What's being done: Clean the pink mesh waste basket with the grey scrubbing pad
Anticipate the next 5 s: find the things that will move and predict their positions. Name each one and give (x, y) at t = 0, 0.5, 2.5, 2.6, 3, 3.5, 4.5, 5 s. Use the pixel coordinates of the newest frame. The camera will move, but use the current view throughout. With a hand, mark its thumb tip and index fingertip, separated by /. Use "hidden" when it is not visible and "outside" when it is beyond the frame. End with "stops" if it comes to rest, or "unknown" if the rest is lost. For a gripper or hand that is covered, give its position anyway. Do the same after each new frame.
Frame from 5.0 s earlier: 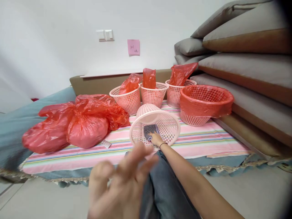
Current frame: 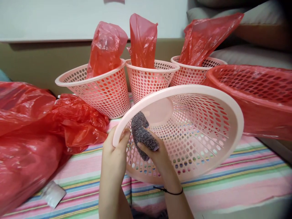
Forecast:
pink mesh waste basket: (177, 133) (176, 134) (185, 136) (185, 136) (187, 138) (185, 136) (186, 139) (188, 140)
grey scrubbing pad: (143, 135) (151, 131) (156, 124) (156, 124) (155, 126) (155, 128) (170, 122) (162, 127)
left hand: (130, 129)/(128, 125) (128, 131)/(126, 127) (143, 136)/(143, 126) (144, 136)/(144, 126) (148, 144)/(147, 131) (143, 135)/(140, 121) (142, 140)/(142, 124) (146, 141)/(148, 125)
right hand: (138, 143)/(142, 126) (155, 145)/(147, 130) (147, 127)/(149, 119) (147, 127)/(149, 119) unknown

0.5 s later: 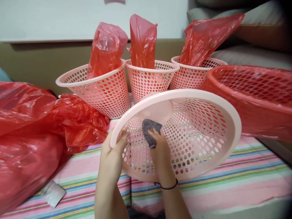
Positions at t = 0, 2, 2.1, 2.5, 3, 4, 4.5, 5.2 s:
pink mesh waste basket: (175, 134) (185, 137) (185, 137) (187, 138) (185, 136) (185, 139) (187, 140) (184, 134)
grey scrubbing pad: (151, 131) (156, 124) (156, 124) (155, 126) (154, 128) (170, 122) (161, 127) (149, 135)
left hand: (128, 131)/(125, 127) (143, 136)/(142, 126) (143, 136)/(143, 126) (148, 144)/(147, 131) (142, 135)/(139, 121) (142, 140)/(142, 124) (146, 141)/(147, 125) (141, 131)/(142, 125)
right hand: (154, 145)/(147, 130) (147, 127)/(149, 119) (147, 127)/(149, 119) unknown

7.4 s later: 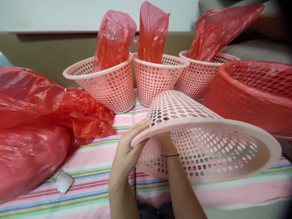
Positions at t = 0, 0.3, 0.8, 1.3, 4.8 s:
pink mesh waste basket: (196, 136) (199, 135) (195, 130) (193, 130) (172, 139)
grey scrubbing pad: hidden hidden (156, 134) (164, 159) (153, 133)
left hand: (151, 134)/(154, 120) (158, 134)/(159, 121) (143, 123)/(145, 121) (137, 124)/(139, 118) (124, 124)/(108, 114)

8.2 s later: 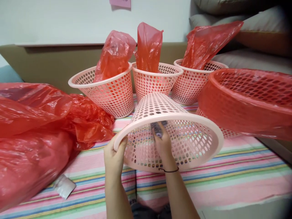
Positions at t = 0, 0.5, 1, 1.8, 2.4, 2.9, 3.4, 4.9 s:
pink mesh waste basket: (166, 133) (172, 130) (180, 131) (190, 133) stops
grey scrubbing pad: (158, 127) (145, 132) (174, 126) (160, 128) (157, 133) (156, 129) (159, 130) (163, 128)
left hand: (127, 135)/(127, 130) (131, 134)/(131, 129) (140, 136)/(133, 121) (138, 130)/(145, 122) (143, 131)/(145, 122) stops
right hand: (156, 128)/(159, 120) (143, 126)/(143, 123) (188, 121)/(177, 113) (158, 140)/(153, 127) (153, 131)/(154, 124) (152, 133)/(150, 122) (153, 132)/(153, 124) (158, 136)/(157, 123)

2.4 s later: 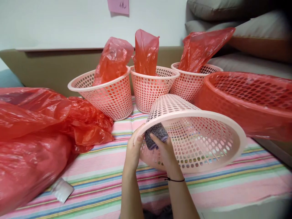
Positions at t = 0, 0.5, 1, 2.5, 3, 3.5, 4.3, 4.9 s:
grey scrubbing pad: (155, 135) (155, 131) (157, 132) (162, 130) (158, 133) (159, 142) (161, 160) (161, 123)
right hand: (151, 133)/(152, 126) (150, 135)/(149, 124) (152, 134)/(152, 126) (157, 138)/(155, 125) (156, 128)/(158, 123) unknown

